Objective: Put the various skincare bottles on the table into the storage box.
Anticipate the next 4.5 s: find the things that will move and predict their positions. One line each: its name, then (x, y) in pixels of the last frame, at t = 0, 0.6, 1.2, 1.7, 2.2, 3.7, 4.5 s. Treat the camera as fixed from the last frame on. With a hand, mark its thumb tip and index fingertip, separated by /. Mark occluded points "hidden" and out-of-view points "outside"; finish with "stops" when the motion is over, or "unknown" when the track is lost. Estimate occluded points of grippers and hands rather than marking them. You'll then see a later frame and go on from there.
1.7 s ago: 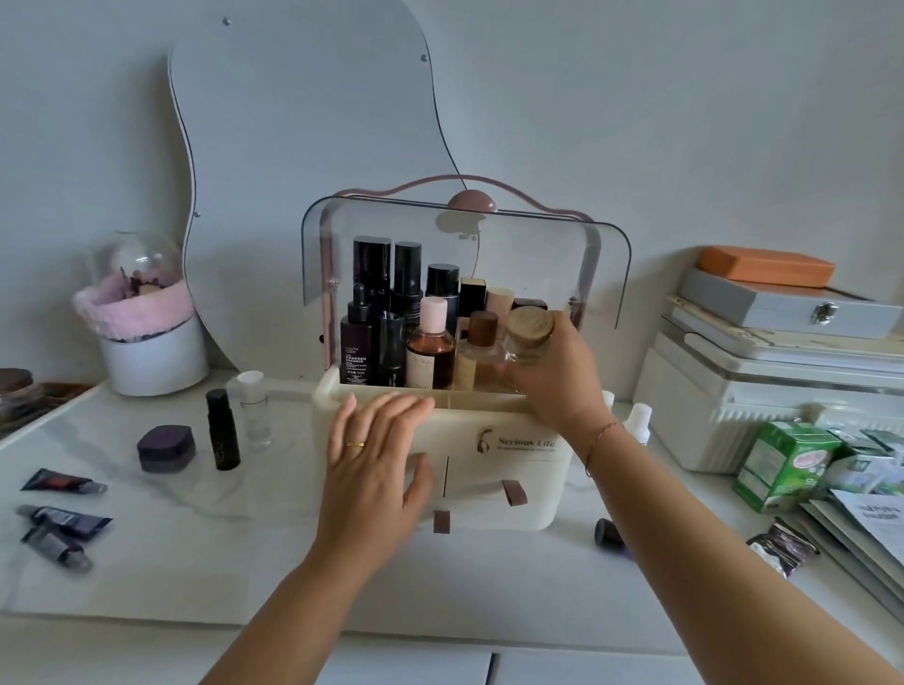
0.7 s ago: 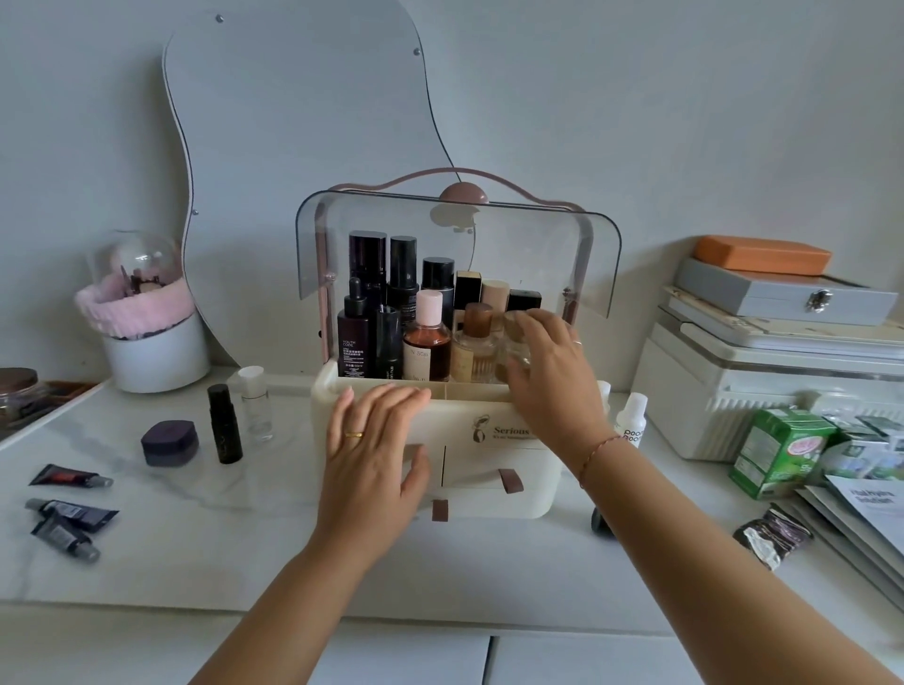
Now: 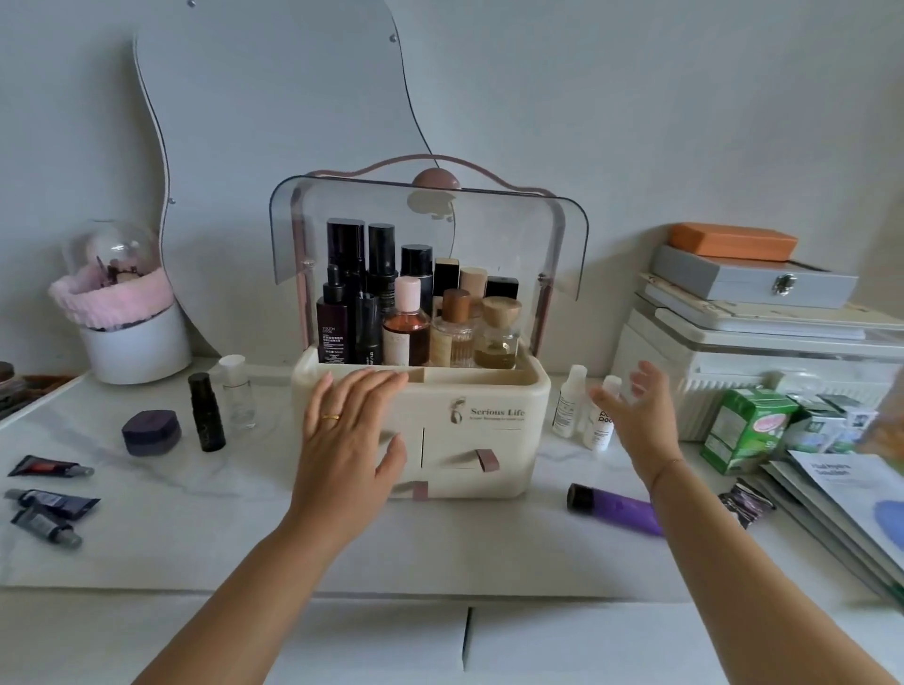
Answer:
small white bottle: (602, 415) (586, 351) (509, 346) stops
small white bottle: (569, 403) (569, 403) (569, 403) (569, 403) (605, 386) (456, 331) (418, 329)
left hand: (398, 432)/(402, 373) (397, 429)/(401, 375) (395, 430)/(401, 374) (399, 429)/(400, 375) (408, 423)/(402, 378) (472, 362)/(453, 317) (224, 411)/(201, 391)
right hand: (588, 386)/(634, 365) (554, 372)/(565, 348) (494, 361)/(509, 333) (562, 393)/(593, 370) (596, 385)/(608, 377) (513, 371)/(534, 342) (445, 424)/(442, 386)

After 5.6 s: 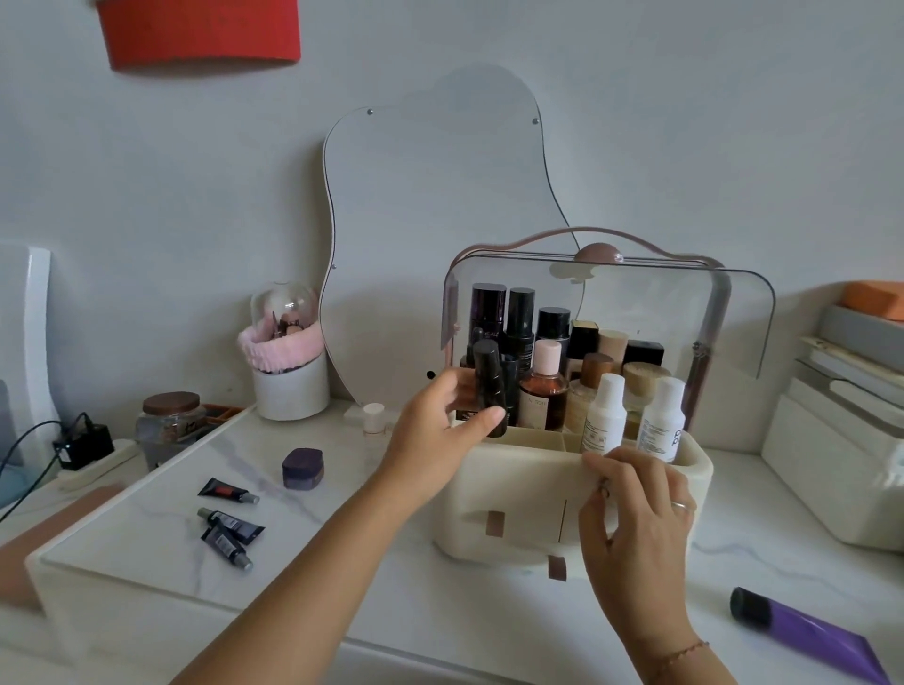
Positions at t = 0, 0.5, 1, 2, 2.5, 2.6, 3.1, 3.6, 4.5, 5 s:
clear bottle with white cap: (374, 434) (374, 434) (379, 435) (390, 439) (559, 420) (571, 385) (513, 397) (505, 403) stops
dark purple jar: (302, 469) (302, 469) (302, 469) (302, 469) (302, 469) (302, 469) (302, 469) (302, 469) (461, 517) (561, 418)
left hand: (499, 409)/(492, 383) (485, 413)/(478, 393) (435, 402)/(424, 380) (421, 459)/(408, 443) (554, 457)/(536, 400) (518, 457)/(501, 407) (478, 465)/(481, 427) (318, 468)/(292, 434) (493, 559)/(450, 474) (519, 471)/(480, 396)
right hand: (597, 490)/(591, 459) (579, 478)/(586, 459) (590, 474)/(586, 459) (583, 477)/(583, 460) (525, 434)/(533, 418) (540, 392)/(562, 378) (491, 419)/(516, 395) (513, 519)/(532, 453) (474, 550)/(506, 464) (542, 438)/(546, 381)

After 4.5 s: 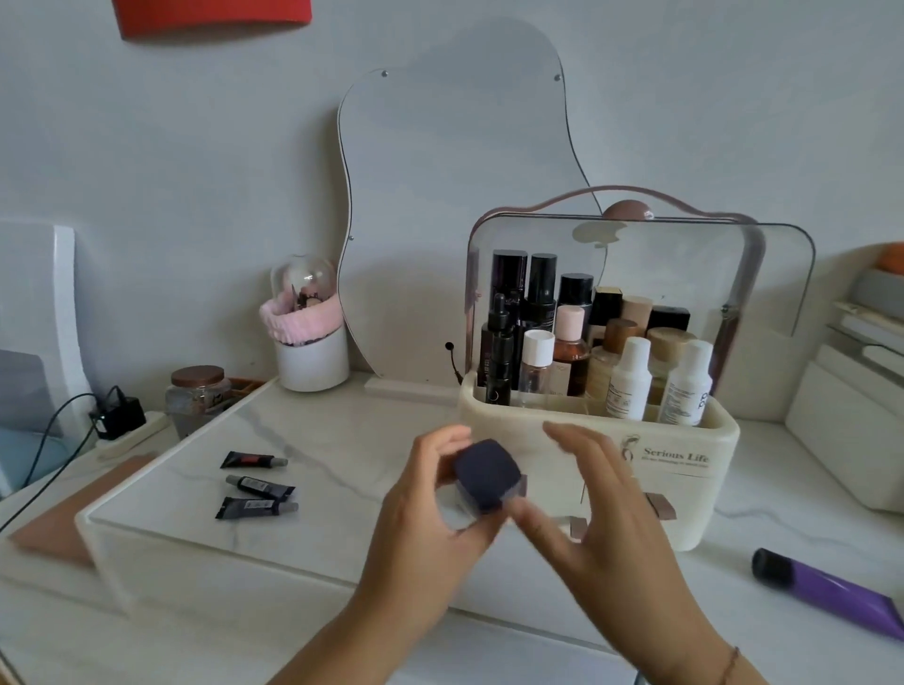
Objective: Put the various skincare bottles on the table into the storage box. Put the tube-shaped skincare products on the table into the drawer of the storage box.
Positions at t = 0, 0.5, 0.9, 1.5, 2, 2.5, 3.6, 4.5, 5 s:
dark purple jar: (487, 476) (587, 381) (562, 383) (550, 399) (557, 401) stops
bunch of three small dark tubes: (257, 486) (257, 486) (257, 486) (257, 486) (257, 486) (257, 486) (257, 486) (274, 476) (439, 407)
small cream drawer: (538, 477) (538, 477) (538, 477) (538, 477) (538, 477) (523, 486) (524, 542) stops
small cream drawer: (664, 496) (664, 496) (664, 496) (664, 496) (664, 496) (671, 511) (674, 554) stops
left hand: (520, 516)/(476, 434) (543, 433)/(504, 360) (525, 405)/(492, 350) (510, 424)/(474, 365) (499, 499)/(494, 503) (521, 491)/(534, 510) (417, 574)/(439, 584) (298, 476)/(270, 473) (480, 418)/(476, 399)
right hand: (502, 505)/(531, 425) (566, 401)/(570, 344) (565, 396)/(556, 351) (575, 425)/(542, 381) (672, 513)/(660, 529) (668, 510)/(643, 530) (635, 676)/outside (569, 542)/(556, 523) (609, 506)/(596, 487)

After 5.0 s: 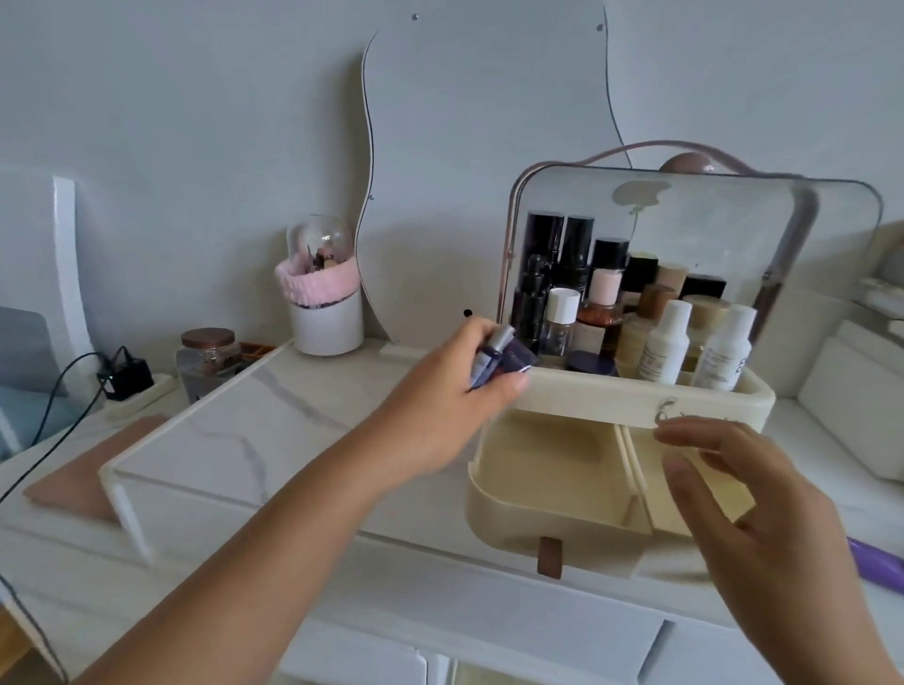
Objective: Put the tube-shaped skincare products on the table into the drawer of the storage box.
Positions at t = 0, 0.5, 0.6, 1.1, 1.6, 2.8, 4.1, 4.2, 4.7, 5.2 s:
bunch of three small dark tubes: (500, 356) (603, 493) (635, 492) (635, 492) (635, 492) (635, 492) (635, 492) (635, 492) hidden hidden
purple tube with black cap: (876, 565) (876, 565) (876, 565) (876, 565) (880, 525) (658, 490) (658, 490) (658, 490) hidden hidden
crumpled metallic tube: outside outside outside outside outside outside (747, 495) (747, 495) hidden hidden
small cream drawer: (554, 494) (554, 494) (554, 494) (554, 494) (554, 494) (554, 494) (548, 492) (545, 482) (547, 437) (547, 436)
small cream drawer: (692, 501) (692, 501) (692, 501) (692, 501) (692, 501) (692, 501) (728, 522) (719, 510) (678, 455) (683, 455)
left hand: (530, 373)/(525, 354) (614, 455)/(592, 406) (643, 461)/(608, 405) (629, 531)/(599, 460) (652, 547)/(662, 534) (682, 537)/(667, 543) (589, 539)/(475, 424) (584, 531)/(465, 421) (547, 426)/(492, 375) (536, 440)/(508, 401)
right hand: (660, 461)/(651, 441) (750, 497)/(745, 475) (751, 514)/(751, 487) (847, 544)/(857, 500) (898, 548)/(903, 525) outside (750, 600)/(838, 482) (741, 562)/(809, 460) (688, 448)/(717, 419) (628, 489)/(616, 514)

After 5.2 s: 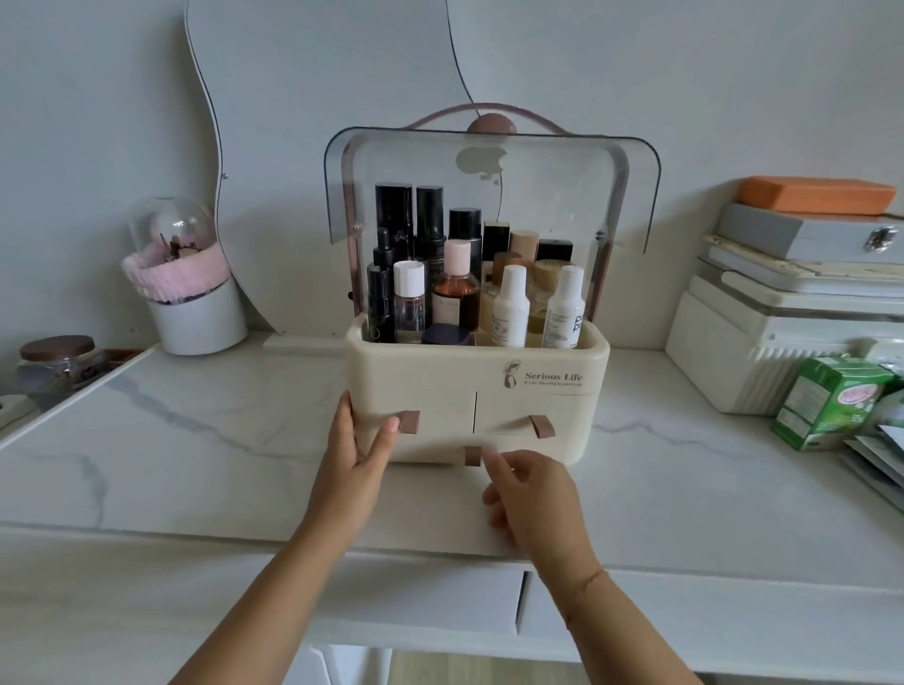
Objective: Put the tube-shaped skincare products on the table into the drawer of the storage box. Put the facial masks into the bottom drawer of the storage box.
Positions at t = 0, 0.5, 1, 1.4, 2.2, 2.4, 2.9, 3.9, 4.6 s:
wide cream drawer: (472, 449) (471, 474) (474, 490) (472, 513) stops
stack of mask packets with blue circle: (893, 446) (893, 446) (893, 446) (893, 446) outside outside outside (846, 464) (786, 480)
left hand: (393, 418)/(371, 382) (362, 427)/(352, 406) (343, 475)/(337, 448) (366, 478)/(339, 426) outside outside outside (796, 437)/(707, 335) (741, 472)/(721, 441)
right hand: (489, 453)/(480, 479) (462, 507)/(448, 537) (605, 489)/(628, 467) (615, 505)/(635, 463) outside outside outside outside (870, 510)/(876, 492)

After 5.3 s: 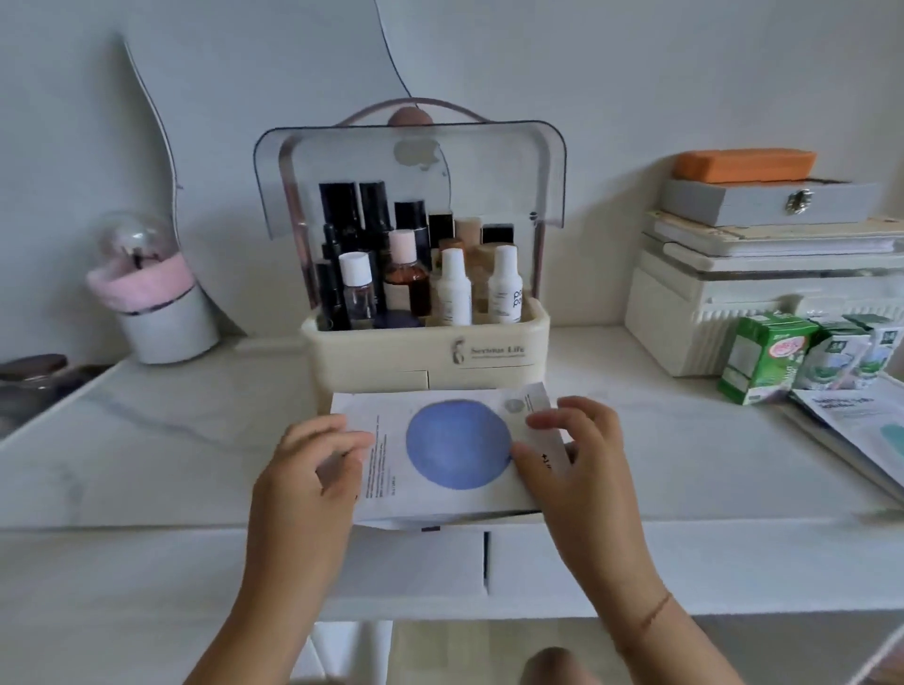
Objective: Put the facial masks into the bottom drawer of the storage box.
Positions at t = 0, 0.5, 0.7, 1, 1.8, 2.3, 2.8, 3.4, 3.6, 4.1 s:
stack of mask packets with teal oval: (869, 429) (869, 429) (869, 429) (869, 429) outside outside (845, 428) (730, 401) (559, 412) (449, 462)
left hand: (355, 450)/(377, 438) (375, 475)/(375, 456) (379, 478)/(377, 488) (402, 467)/(397, 471) outside/(887, 429) (903, 473)/(872, 432) (767, 412)/(747, 387) (646, 384)/(637, 365) (478, 398)/(454, 350) (361, 454)/(373, 469)
right hand: (515, 444)/(528, 420) (503, 475)/(492, 463) (500, 463)/(493, 472) (500, 477)/(492, 460) outside outside outside (800, 424)/(804, 393) (634, 422)/(639, 389) (511, 452)/(505, 469)

